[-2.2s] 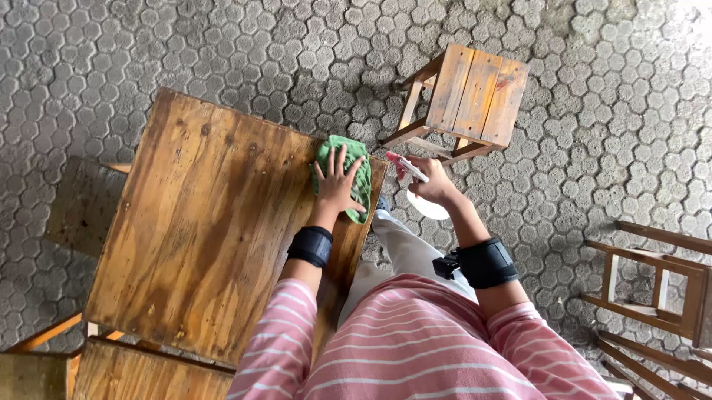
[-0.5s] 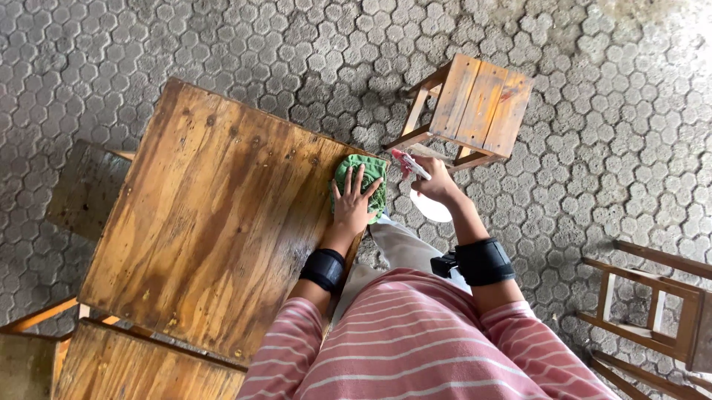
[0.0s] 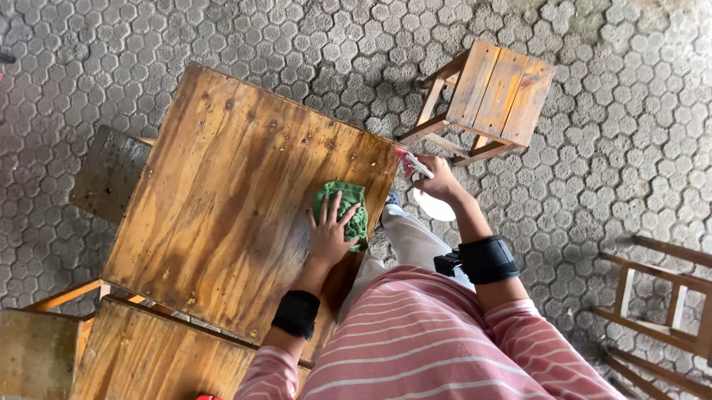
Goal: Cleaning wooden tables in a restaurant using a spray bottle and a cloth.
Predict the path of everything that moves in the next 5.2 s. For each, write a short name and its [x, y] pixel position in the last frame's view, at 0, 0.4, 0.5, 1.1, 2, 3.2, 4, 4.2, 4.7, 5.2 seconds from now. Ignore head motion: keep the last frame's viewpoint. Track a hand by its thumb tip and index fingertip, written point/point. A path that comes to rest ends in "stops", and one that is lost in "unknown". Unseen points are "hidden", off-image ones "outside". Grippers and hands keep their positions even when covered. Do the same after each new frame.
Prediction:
green cloth: [340, 213] [337, 197] [336, 191] [335, 151] [336, 218] [313, 250] [318, 228] [323, 210] [322, 172] [323, 152]
white spray bottle with red nozzle: [427, 187] [424, 187] [424, 186] [431, 172] [438, 187] [432, 222] [437, 193] [437, 190] [436, 173] [412, 170]
left hand: [359, 240]/[358, 203] [367, 228]/[346, 176] [368, 221]/[345, 169] [368, 175]/[339, 128] [361, 249]/[339, 207] [342, 281]/[316, 240] [358, 239]/[304, 212] [363, 220]/[307, 194] [363, 177]/[306, 153] [358, 159]/[316, 138]
right hand: [414, 182]/[408, 163] [415, 184]/[403, 170] [414, 183]/[402, 171] [423, 170]/[412, 158] [424, 180]/[410, 165] [421, 217]/[412, 208] [426, 187]/[423, 182] [423, 187]/[416, 180] [426, 170]/[415, 158] [404, 169]/[386, 147]

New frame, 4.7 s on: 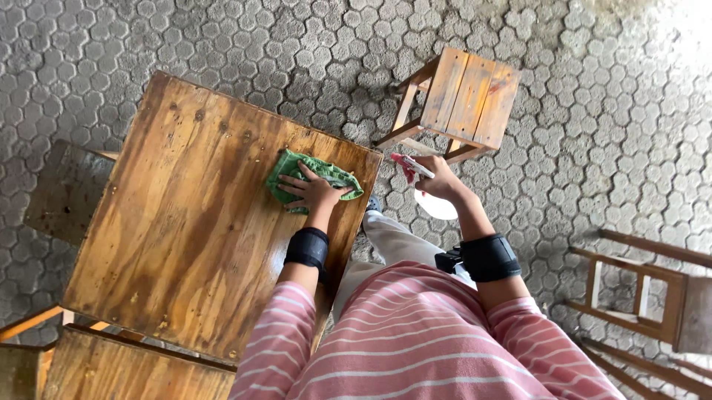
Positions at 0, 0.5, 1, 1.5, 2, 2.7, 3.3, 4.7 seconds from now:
green cloth: [310, 181] [312, 161] [307, 186] [288, 233] [288, 260] [325, 201] [346, 160] [317, 217]
white spray bottle with red nozzle: [428, 188] [406, 184] [406, 198] [409, 216] [417, 225] [427, 201] [414, 184] [410, 181]
left hand: [352, 188]/[295, 161] [348, 170]/[306, 146] [322, 206]/[315, 177] [301, 256]/[295, 227] [317, 284]/[293, 250] [359, 223]/[333, 187] [374, 175]/[358, 140] [342, 243]/[326, 213]
right hand: [418, 184]/[408, 171] [397, 183]/[379, 160] [389, 197]/[382, 185] [399, 212]/[390, 203] [408, 219]/[396, 208] [419, 198]/[402, 169] [405, 184]/[389, 157] [402, 179]/[391, 167]

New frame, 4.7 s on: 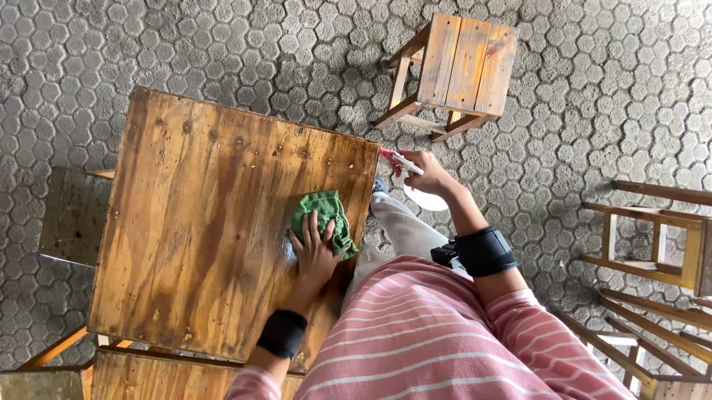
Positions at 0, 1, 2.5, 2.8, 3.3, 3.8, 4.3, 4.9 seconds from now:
green cloth: [323, 223] [340, 185] [310, 279] [305, 267] [244, 236] [205, 224] [239, 234] [287, 264]
white spray bottle with red nozzle: [416, 181] [415, 191] [350, 243] [335, 240] [299, 234] [303, 241] [316, 214] [316, 219]
left hand: [349, 247]/[332, 219] [363, 208]/[352, 179] [343, 281]/[308, 267] [339, 261]/[299, 253] [276, 218]/[228, 225] [230, 202]/[189, 212] [271, 226]/[232, 224] [318, 251]/[279, 253]
right hand: [408, 180]/[396, 169] [409, 189]/[393, 165] [330, 243]/[328, 245] [321, 237]/[310, 239] [294, 226]/[281, 232] [300, 234]/[283, 230] [311, 208]/[301, 202] [303, 210]/[294, 205]

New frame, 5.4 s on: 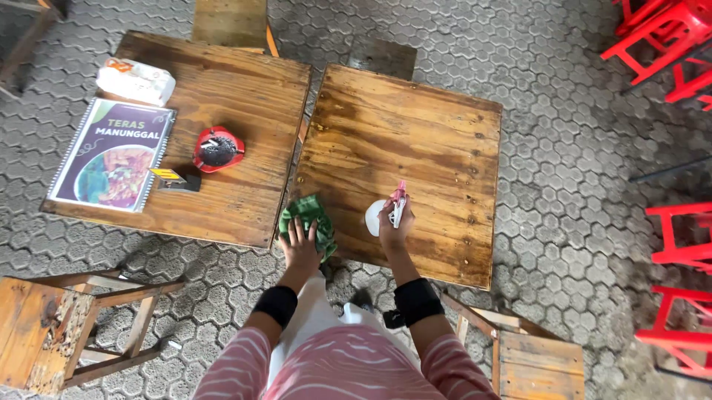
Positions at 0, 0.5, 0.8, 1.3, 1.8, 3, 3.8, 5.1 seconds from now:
green cloth: [307, 227] [312, 223] [317, 195] [334, 149] [341, 113] [315, 199] [308, 222] [339, 148]
white spray bottle with red nozzle: [385, 213] [387, 214] [382, 191] [381, 156] [382, 144] [396, 184] [402, 220] [395, 158]
left hand: [326, 250]/[314, 218] [342, 242]/[313, 209] [349, 207]/[318, 181] [362, 165]/[338, 137] [368, 129]/[345, 98] [330, 234]/[320, 189] [338, 238]/[308, 209] [369, 164]/[338, 135]
right hand: [385, 205]/[390, 195] [389, 207]/[392, 196] [384, 187]/[388, 176] [380, 154]/[387, 143] [381, 143]/[392, 130] [400, 174]/[405, 165] [406, 210]/[409, 202] [393, 157]/[412, 139]

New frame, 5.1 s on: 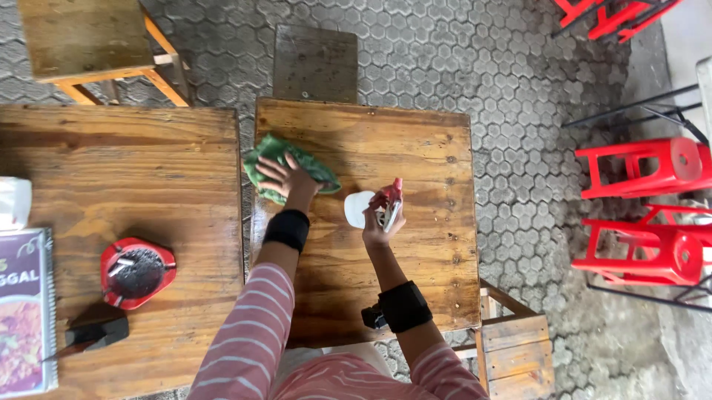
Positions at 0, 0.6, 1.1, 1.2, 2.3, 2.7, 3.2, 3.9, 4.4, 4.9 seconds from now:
green cloth: [287, 169] [296, 142] [287, 205] [286, 224] [283, 265] [284, 221] [288, 165] [300, 126] [294, 165] [293, 238]
white spray bottle with red nozzle: [372, 208] [372, 194] [377, 209] [378, 216] [387, 275] [375, 242] [364, 197] [367, 187] [365, 207] [380, 249]
left hand: [329, 184]/[282, 151] [323, 177]/[301, 123] [310, 245]/[294, 188] [310, 262]/[292, 205] [320, 280]/[281, 241] [326, 231]/[277, 199] [327, 166]/[277, 142] [332, 144]/[304, 104] [316, 194]/[305, 150] [317, 267]/[301, 222]
right hand: [369, 205]/[390, 181] [370, 184]/[385, 168] [375, 200]/[384, 187] [382, 203]/[386, 194] [386, 270]/[392, 256] [383, 230]/[382, 226] [364, 195]/[372, 181] [369, 183]/[375, 171] [363, 203]/[374, 187] [379, 244]/[386, 234]

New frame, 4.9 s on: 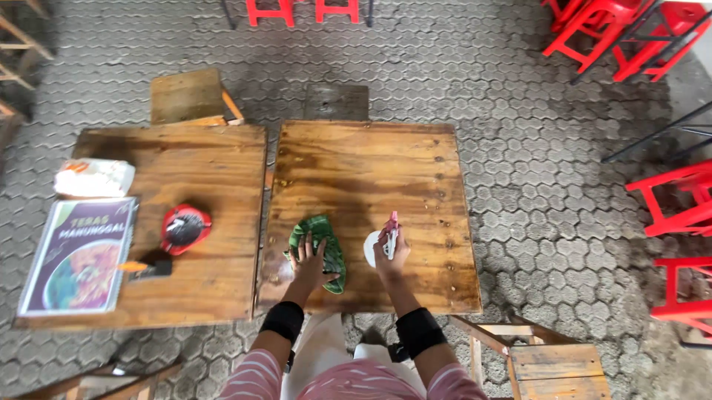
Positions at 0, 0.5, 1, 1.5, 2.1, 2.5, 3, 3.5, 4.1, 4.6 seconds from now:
green cloth: [317, 251] [321, 280] [326, 266] [327, 231] [333, 183] [338, 168] [338, 189] [341, 256] [351, 285] [347, 282]
white spray bottle with red nozzle: [380, 244] [396, 272] [397, 266] [387, 225] [379, 195] [379, 192] [387, 198] [405, 239] [428, 288] [432, 276]
left hand: [339, 278]/[324, 237] [348, 306]/[328, 267] [359, 273]/[323, 249] [359, 227]/[322, 217] [363, 184]/[332, 170] [362, 179]/[347, 151] [353, 209]/[351, 183] [356, 279]/[356, 247] [378, 301]/[355, 262] [374, 307]/[354, 253]
right hand: [380, 241]/[384, 230] [393, 267]/[400, 257] [399, 257]/[400, 247] [391, 218]/[391, 210] [381, 187]/[383, 180] [379, 190]/[384, 179] [384, 198]/[393, 189] [403, 238]/[409, 228] [427, 278]/[431, 263] [422, 251]/[425, 253]

